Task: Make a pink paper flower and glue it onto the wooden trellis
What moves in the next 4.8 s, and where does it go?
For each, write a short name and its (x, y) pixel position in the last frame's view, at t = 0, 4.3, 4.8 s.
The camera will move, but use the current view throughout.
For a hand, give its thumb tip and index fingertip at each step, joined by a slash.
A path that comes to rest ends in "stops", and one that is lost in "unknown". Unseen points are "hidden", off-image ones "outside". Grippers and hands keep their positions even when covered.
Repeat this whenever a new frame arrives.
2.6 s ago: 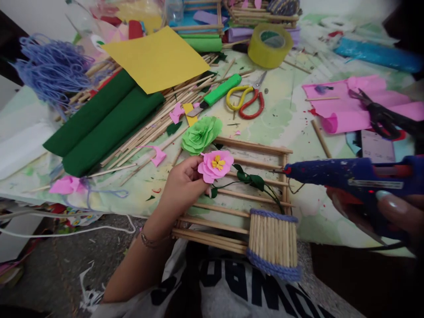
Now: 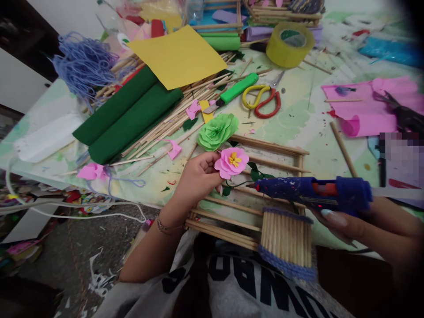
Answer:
wooden stick trellis with basket: (251, 200) (250, 187) (245, 194)
left hand: (233, 176)/(227, 166) (197, 207)/(217, 205) unknown

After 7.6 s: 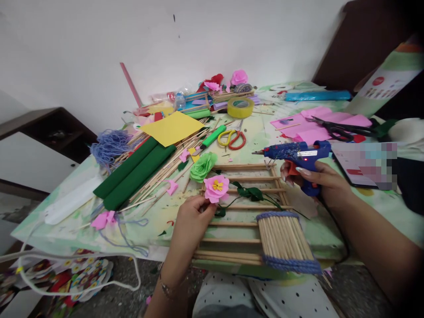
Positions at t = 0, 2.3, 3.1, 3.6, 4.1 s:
wooden stick trellis with basket: (242, 215) (242, 215) (242, 215) (241, 215) (233, 231)
blue hot glue gun: (301, 156) hidden (293, 143) stops
pink paper flower with yellow center: (217, 187) (213, 188) (216, 188) (215, 188) (205, 210)
left hand: (213, 203)/(215, 209) (216, 200)/(209, 209) (214, 202)/(211, 202) (199, 232)/(194, 252) (186, 261)/(184, 272)

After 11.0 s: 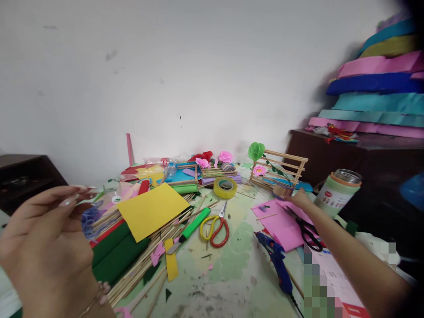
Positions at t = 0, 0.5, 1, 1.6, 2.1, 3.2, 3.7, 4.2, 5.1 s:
rolled dark green crepe paper: (119, 252) (119, 252) (119, 252) (119, 252) (119, 252) (110, 230) (98, 245) stops
small bunch of wooden sticks: hidden hidden hidden hidden hidden hidden (137, 234) (156, 216) outside

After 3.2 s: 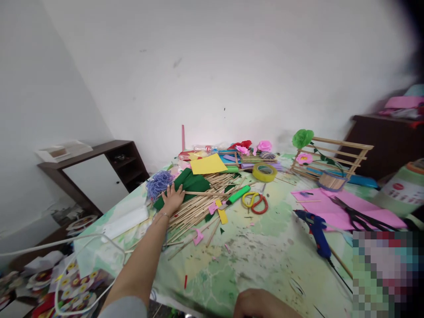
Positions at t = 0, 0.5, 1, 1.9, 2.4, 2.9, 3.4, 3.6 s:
small bunch of wooden sticks: hidden (199, 192) (216, 179) (277, 273) (279, 278) (281, 284) (293, 260) (295, 268)
left hand: (184, 192)/(181, 186) (199, 199)/(207, 190) (218, 187)/(218, 190) (289, 266)/(289, 276) (290, 270)/(293, 283) (297, 280)/(290, 289) (285, 287)/(280, 293) (259, 275)/(259, 287)

